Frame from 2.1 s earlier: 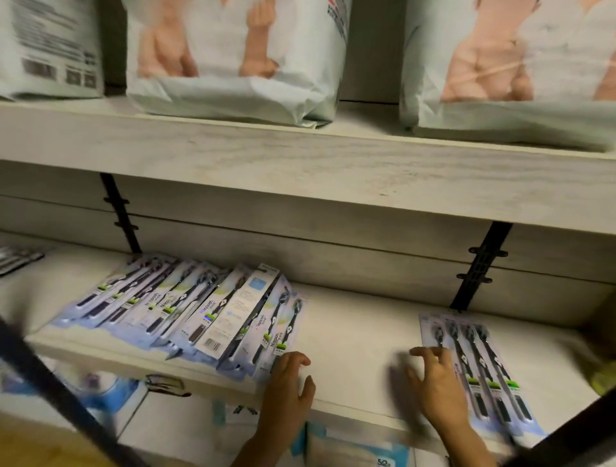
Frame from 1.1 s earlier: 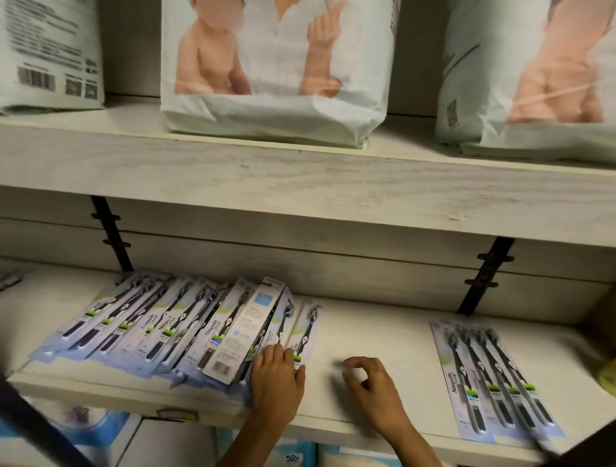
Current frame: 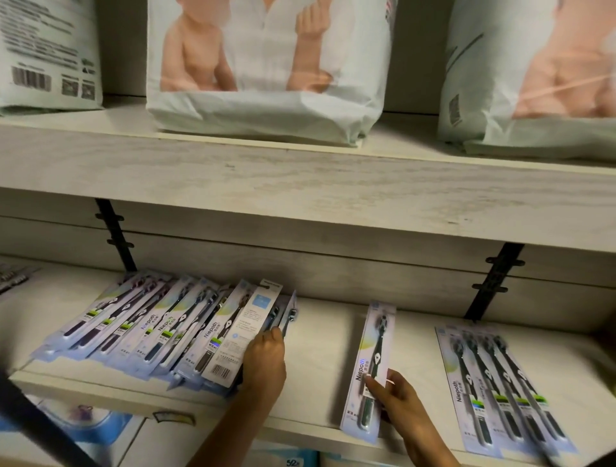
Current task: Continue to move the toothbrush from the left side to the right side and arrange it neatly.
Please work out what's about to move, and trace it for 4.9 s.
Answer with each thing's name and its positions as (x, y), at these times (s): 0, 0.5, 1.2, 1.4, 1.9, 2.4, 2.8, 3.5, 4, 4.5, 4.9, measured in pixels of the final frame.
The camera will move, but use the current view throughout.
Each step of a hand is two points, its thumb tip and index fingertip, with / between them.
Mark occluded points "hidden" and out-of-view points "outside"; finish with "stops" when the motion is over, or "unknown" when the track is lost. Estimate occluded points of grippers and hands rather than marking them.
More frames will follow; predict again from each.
packaged toothbrush: (372, 369) (422, 367) (447, 371) (452, 373) (462, 387) stops
packaged toothbrush: (287, 323) (324, 353) (333, 360) (336, 362) (369, 348) (434, 366) (436, 372) (440, 384) stops
packaged toothbrush: (244, 332) (244, 332) (244, 332) (244, 332) (244, 332) (244, 332) (244, 332) (244, 332) (245, 322) (275, 345) (316, 354)
left hand: (281, 350)/(278, 328) (325, 361)/(320, 357) (336, 371)/(328, 360) (339, 373)/(331, 362) (366, 369)/(369, 356) (363, 370)/(367, 377) (358, 372)/(364, 379) (264, 364)/(268, 358) (254, 337)/(237, 316) (274, 358)/(283, 349) (298, 372)/(300, 376)
right hand: (365, 382)/(367, 376) (418, 374)/(427, 375) (459, 404)/(463, 382) (467, 403)/(470, 384) (368, 367)/(375, 354) (431, 381)/(442, 380) (443, 390)/(451, 381) (335, 388)/(340, 366) (298, 386)/(301, 369) (308, 363)/(307, 356) (310, 366)/(316, 363)

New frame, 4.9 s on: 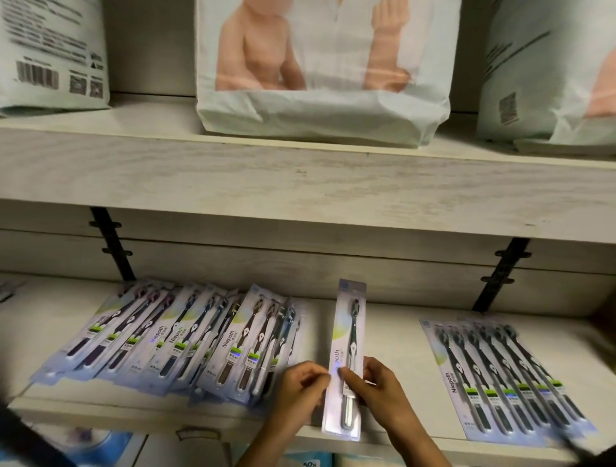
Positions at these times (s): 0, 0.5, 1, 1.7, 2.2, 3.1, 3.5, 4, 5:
packaged toothbrush: (346, 358) (357, 365) (362, 367) (426, 378) (438, 369) (446, 373) stops
packaged toothbrush: (277, 354) (286, 332) (305, 324) (355, 365) (373, 365) (407, 360) (421, 365) (430, 372) (428, 371)
packaged toothbrush: hidden (275, 321) (278, 321) (281, 347) stops
left hand: (327, 377)/(331, 381) (291, 356)/(279, 345) (298, 345)/(283, 337) (364, 374)/(358, 373) (380, 367)/(374, 366) (411, 364)/(407, 360) (383, 362)/(385, 364) (371, 370)/(373, 374) (293, 366)/(282, 351)
right hand: (339, 370)/(344, 367) (351, 375)/(353, 371) (355, 378)/(357, 375) (415, 384)/(421, 391) (435, 373)/(443, 371) (399, 377)/(413, 357) (413, 379)/(424, 370) (438, 383)/(443, 373) (350, 394)/(349, 394)

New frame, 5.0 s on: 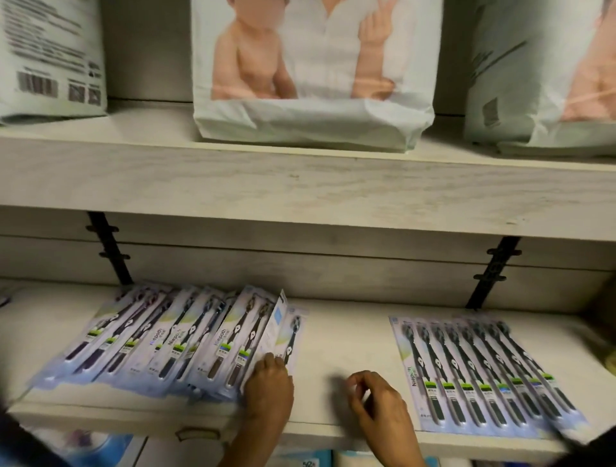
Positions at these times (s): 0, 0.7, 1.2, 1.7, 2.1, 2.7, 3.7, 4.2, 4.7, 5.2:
packaged toothbrush: (290, 347) (341, 362) (351, 366) (353, 364) (356, 364) (401, 363) (404, 363) stops
packaged toothbrush: (269, 335) (269, 335) (269, 335) (297, 340) (294, 354) (329, 356) (358, 359) (381, 353) (393, 363) (406, 366)
left hand: (291, 366)/(280, 351) (330, 403)/(318, 388) (291, 382)/(282, 362) (317, 368)/(287, 343) (283, 361)/(290, 362) (329, 374)/(334, 375) (339, 376)/(346, 370) (361, 372)/(367, 363) (335, 371)/(347, 366) (327, 384)/(341, 380)
right hand: (346, 391)/(345, 391) (329, 376)/(331, 371) (343, 378)/(344, 370) (343, 379)/(347, 370) (350, 374)/(350, 366) (393, 365)/(402, 370) (409, 368)/(409, 369) (373, 358)/(375, 348) (373, 373)/(384, 365) (395, 380)/(402, 364)

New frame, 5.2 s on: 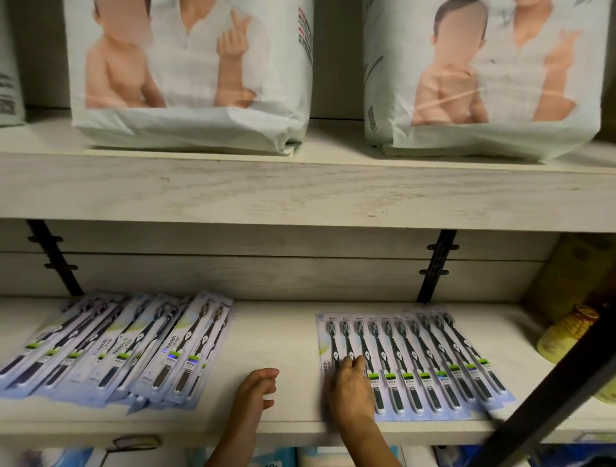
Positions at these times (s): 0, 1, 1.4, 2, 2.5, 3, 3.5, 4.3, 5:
packaged toothbrush: (334, 358) (314, 359) stops
packaged toothbrush: (178, 345) (177, 336) (181, 325) (249, 343) (247, 349) (291, 348) (302, 354) (280, 351) (280, 351)
packaged toothbrush: (198, 350) (198, 350) (198, 350) (198, 350) (215, 335) (221, 333) (221, 341) (227, 343) (278, 357)
left hand: (268, 383)/(280, 377) (182, 354)/(162, 329) (186, 352)/(167, 332) (220, 348)/(203, 332) (222, 357)/(203, 337) (235, 359)/(227, 340) (240, 363)/(231, 343) (240, 367)/(238, 353) (218, 381)/(233, 372)
right hand: (337, 374)/(345, 358) (227, 368)/(238, 349) (221, 359)/(230, 344) (252, 357)/(260, 349) (256, 361)/(264, 352) (296, 359)/(306, 347) (313, 362)/(318, 357) (273, 356)/(284, 345) (279, 368)/(298, 363)

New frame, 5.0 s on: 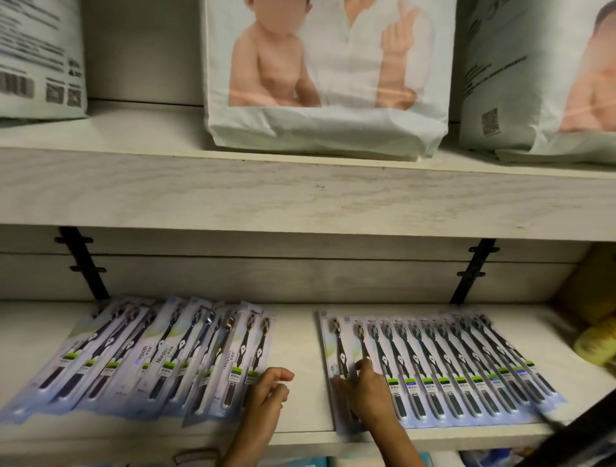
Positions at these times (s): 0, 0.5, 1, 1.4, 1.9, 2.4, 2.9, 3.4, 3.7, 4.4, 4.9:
packaged toothbrush: (258, 356) (258, 356) (258, 356) (252, 351) (273, 343) (311, 374) (319, 379) (318, 377) (318, 358) (309, 355) (273, 357)
packaged toothbrush: (238, 359) (238, 359) (238, 359) (238, 359) (238, 359) (238, 359) (241, 343) (236, 359) (222, 355) (204, 359) (229, 354)
left hand: (283, 391)/(294, 381) (274, 392)/(282, 389) (264, 370)/(268, 350) (262, 370)/(242, 352) (279, 376)/(266, 378) (272, 382)/(264, 360) (249, 369)/(233, 349) (259, 375)/(240, 362) (248, 370)/(236, 360) (243, 378)/(240, 366) (255, 365)/(269, 354)
right hand: (335, 374)/(352, 369) (345, 372)/(360, 363) (342, 380)/(366, 362) (323, 380)/(337, 350) (301, 371)/(301, 366) (308, 375)/(311, 373) (316, 386)/(319, 377) (310, 378)/(317, 373) (317, 360)/(329, 363) (333, 370)/(343, 354) (253, 370)/(272, 345)

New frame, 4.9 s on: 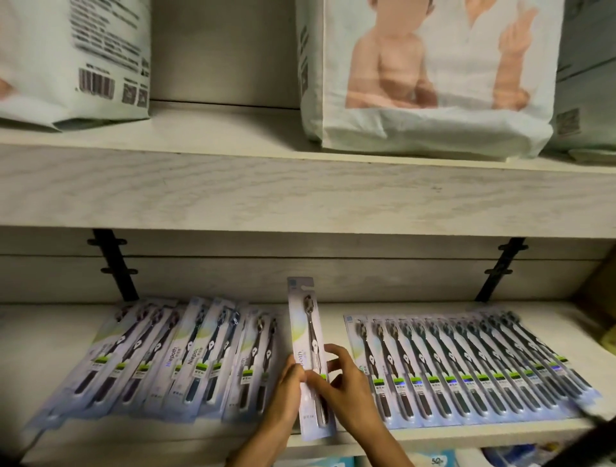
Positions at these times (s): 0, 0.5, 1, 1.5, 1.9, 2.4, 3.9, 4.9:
packaged toothbrush: (311, 356) (349, 355) stops
packaged toothbrush: (247, 364) (247, 364) (247, 364) (251, 345) (296, 331) (318, 375) (336, 365) (330, 357)
packaged toothbrush: (267, 364) (267, 364) (267, 364) (267, 364) (267, 364) (261, 355) (234, 359) (231, 362)
left hand: (302, 366)/(315, 354) (261, 377)/(273, 370) (261, 380)/(271, 372) (263, 360)/(240, 353) (299, 357)/(285, 347) (268, 365)/(254, 355) (261, 375)/(253, 363) (267, 376)/(251, 361)
right hand: (305, 370)/(318, 345) (346, 370)/(356, 361) (352, 372)/(361, 357) (320, 375)/(324, 359) (306, 362)/(297, 368) (319, 378)/(316, 376) (341, 364)/(343, 363) (339, 373)/(340, 358)

